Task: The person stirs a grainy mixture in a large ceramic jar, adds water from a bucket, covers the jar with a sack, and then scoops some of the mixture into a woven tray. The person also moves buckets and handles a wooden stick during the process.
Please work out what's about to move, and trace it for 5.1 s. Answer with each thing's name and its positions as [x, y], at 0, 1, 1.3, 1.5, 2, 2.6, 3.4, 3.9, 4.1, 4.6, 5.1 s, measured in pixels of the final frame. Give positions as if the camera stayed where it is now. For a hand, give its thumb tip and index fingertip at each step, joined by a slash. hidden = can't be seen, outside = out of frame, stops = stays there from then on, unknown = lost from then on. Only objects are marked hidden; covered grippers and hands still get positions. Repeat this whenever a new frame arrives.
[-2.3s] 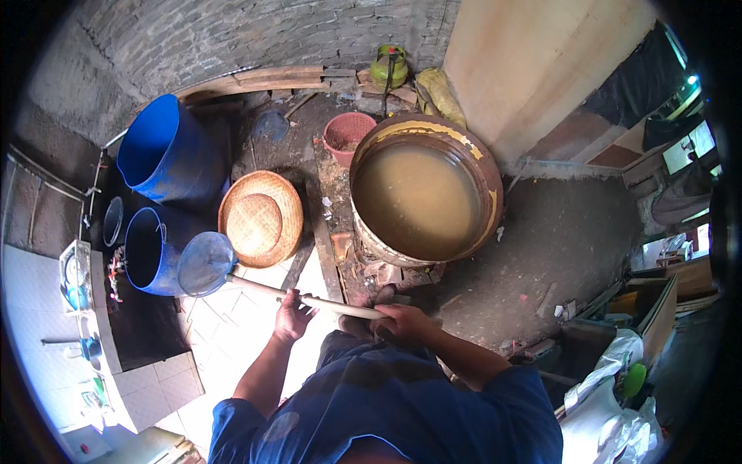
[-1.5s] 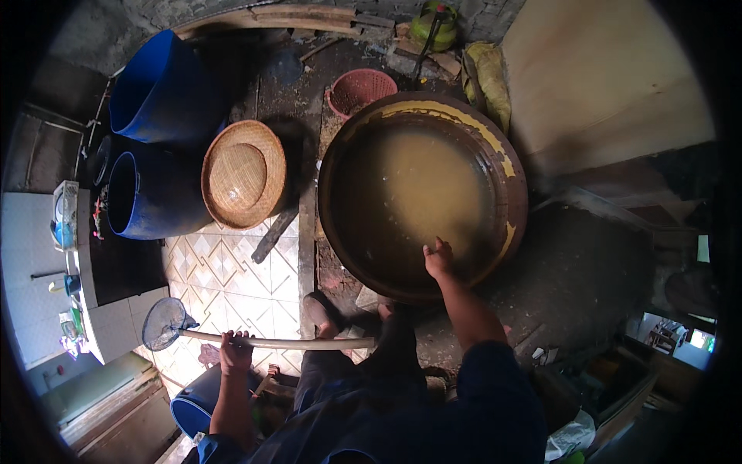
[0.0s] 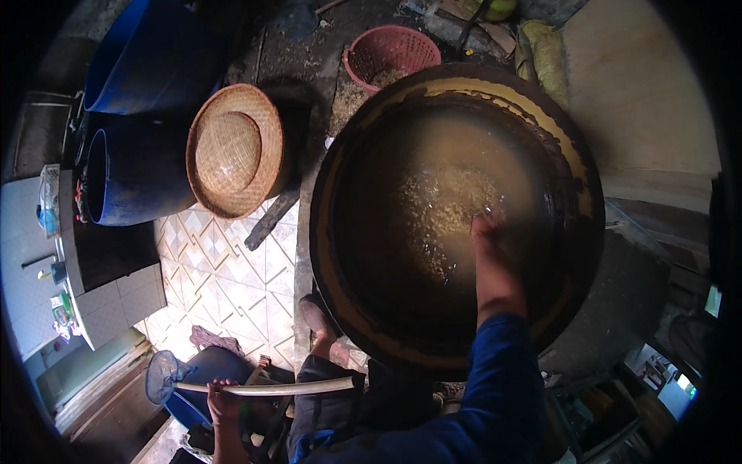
blue net strainer with wooden handle: [249, 390] [240, 349] [246, 315] [249, 298] [233, 226] [326, 151] [314, 138] [310, 98] [297, 72] [304, 69] [304, 69]
left hand: [206, 381]/[215, 381] [195, 362]/[203, 364] [185, 345]/[192, 348] [177, 341]/[185, 341] [166, 367]/[177, 349] [183, 351]/[193, 341] [179, 339]/[189, 332] [188, 366]/[198, 360] [197, 377]/[207, 372] [201, 366]/[211, 362] [186, 330]/[196, 324]
right hand: [478, 208]/[487, 197] [512, 266]/[504, 267] [485, 292]/[514, 266] [438, 353]/[476, 317] [290, 434]/[312, 419] [287, 351]/[312, 341] [284, 294]/[291, 269] [239, 176]/[251, 170] [205, 141]/[219, 125] [277, 266]/[284, 257] [313, 298]/[321, 282]

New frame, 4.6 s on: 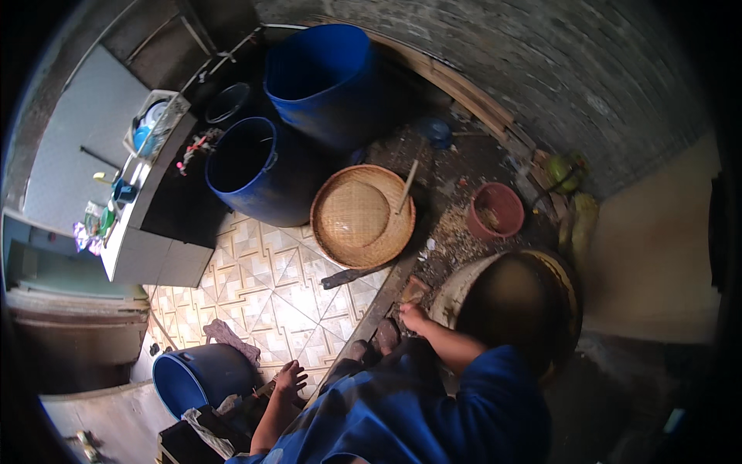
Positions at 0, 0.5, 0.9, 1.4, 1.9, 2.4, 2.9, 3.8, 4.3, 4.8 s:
left hand: [296, 361]/[296, 361] [305, 330]/[303, 328] [307, 320]/[305, 317] [310, 328]/[306, 324] [305, 352]/[303, 348] [321, 380]/[318, 374] [345, 400]/[340, 394] [351, 399]/[347, 391] [350, 394]/[349, 387] [350, 393]/[347, 383]
right hand: [398, 312]/[400, 308] [412, 339]/[416, 331] [414, 341]/[417, 334] [435, 345]/[437, 340] [493, 367]/[492, 365] [515, 354]/[506, 351] [506, 330]/[496, 326] [508, 320]/[502, 317] [516, 323]/[510, 317] [513, 342]/[512, 337]

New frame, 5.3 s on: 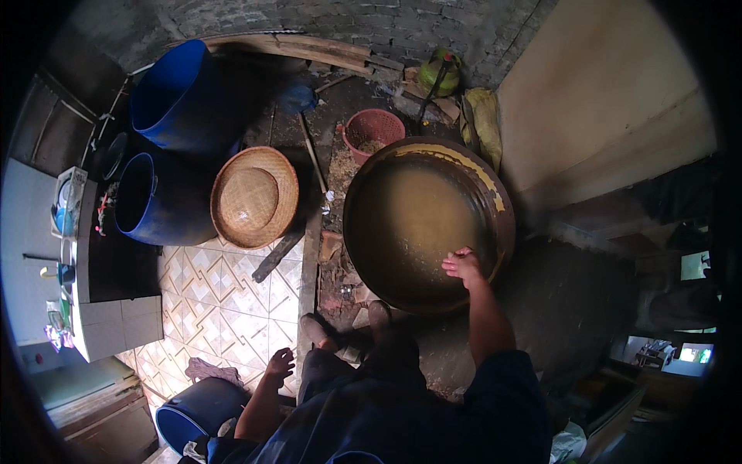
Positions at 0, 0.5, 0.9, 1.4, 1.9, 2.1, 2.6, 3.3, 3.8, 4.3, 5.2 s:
left hand: [291, 353]/[290, 350] [280, 351]/[279, 349] [276, 363]/[277, 360] [280, 370]/[282, 369] [246, 361]/[249, 358] [237, 363]/[241, 360] [232, 367]/[237, 365] [212, 367]/[218, 366] [197, 359]/[204, 360] [158, 342]/[164, 342] [140, 323]/[148, 328]
right hand: [449, 253]/[453, 253] [445, 198]/[444, 193] [402, 134]/[392, 121] [390, 251]/[390, 251] [377, 338]/[385, 335] [345, 318]/[353, 317] [368, 330]/[376, 328] [281, 264]/[286, 259] [283, 248]/[290, 240] [173, 269]/[176, 263] [124, 157]/[132, 159]

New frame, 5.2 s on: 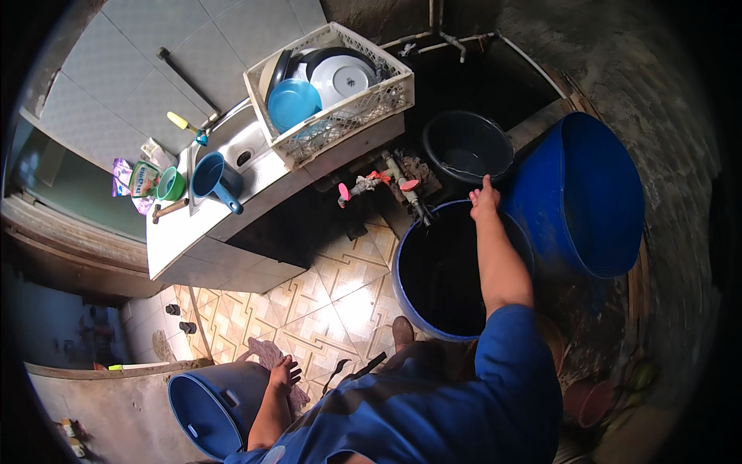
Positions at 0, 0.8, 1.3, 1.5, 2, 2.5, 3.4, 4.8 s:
black plastic bucket: [468, 147] [473, 142] [470, 271] [457, 272] [465, 269] [464, 267] [514, 373] hidden
left hand: [289, 356]/[288, 356] [303, 334]/[303, 335] [313, 305]/[314, 305] [305, 306]/[306, 306] [291, 322]/[292, 323] [301, 314]/[302, 315] [338, 299]/[338, 300] [429, 373]/[424, 364]
right hand: [485, 174]/[483, 184] [509, 184]/[514, 187] [494, 284]/[502, 286] [473, 283]/[483, 282] [457, 282]/[467, 278] [486, 289]/[493, 290] [516, 429]/[518, 429] unknown

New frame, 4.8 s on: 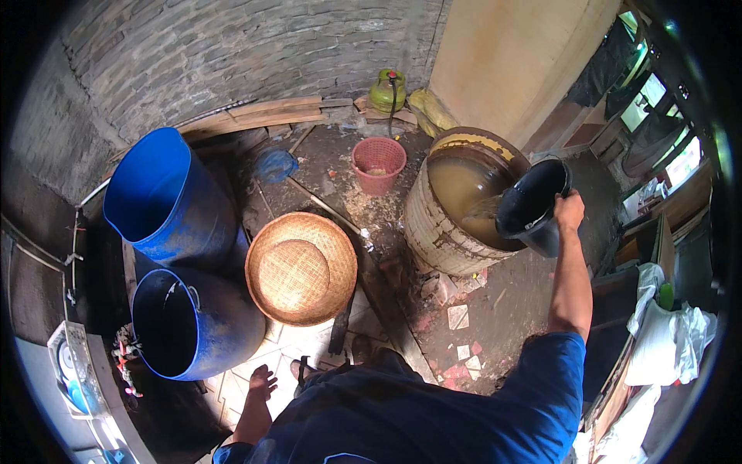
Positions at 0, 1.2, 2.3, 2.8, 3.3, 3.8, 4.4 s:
black plastic bucket: [534, 206] [513, 168] [110, 309] [101, 315] [89, 282] [110, 291] [112, 294]
left hand: [264, 366]/[265, 365] [261, 351]/[261, 352] [188, 375]/[183, 377] [175, 364]/[174, 375] [175, 369]/[172, 376] unknown
right hand: [559, 195]/[568, 195] [547, 172]/[552, 179] [145, 294]/[141, 283] [123, 283]/[125, 280] [107, 262]/[110, 259] [127, 278]/[132, 274] [129, 291]/[137, 288]

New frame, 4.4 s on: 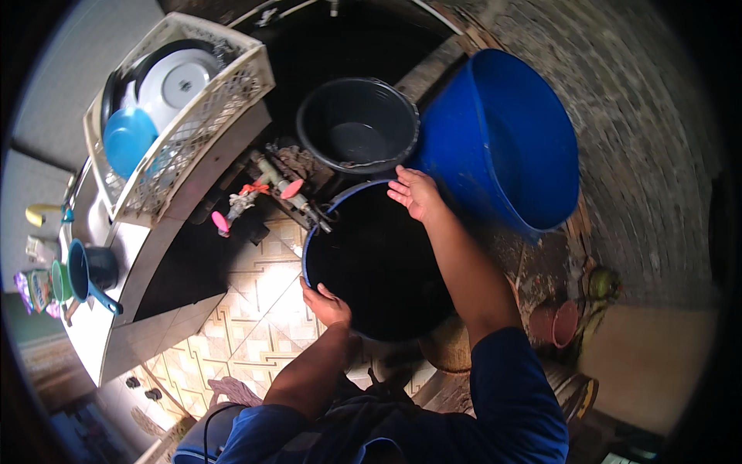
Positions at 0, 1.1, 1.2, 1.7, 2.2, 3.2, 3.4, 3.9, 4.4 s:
left hand: [319, 284]/[300, 277] [344, 292]/[325, 294] [365, 302]/[345, 301] [416, 404]/[403, 394] [436, 448]/[446, 432] [485, 439]/[479, 428] [486, 440]/[481, 436] outside/[494, 459] outside/[500, 462]
right hand: [397, 165]/[399, 169] [364, 442]/[359, 444] [368, 444]/[358, 445] [375, 463]/[368, 459] [349, 455]/[346, 450] outside outside outside outside

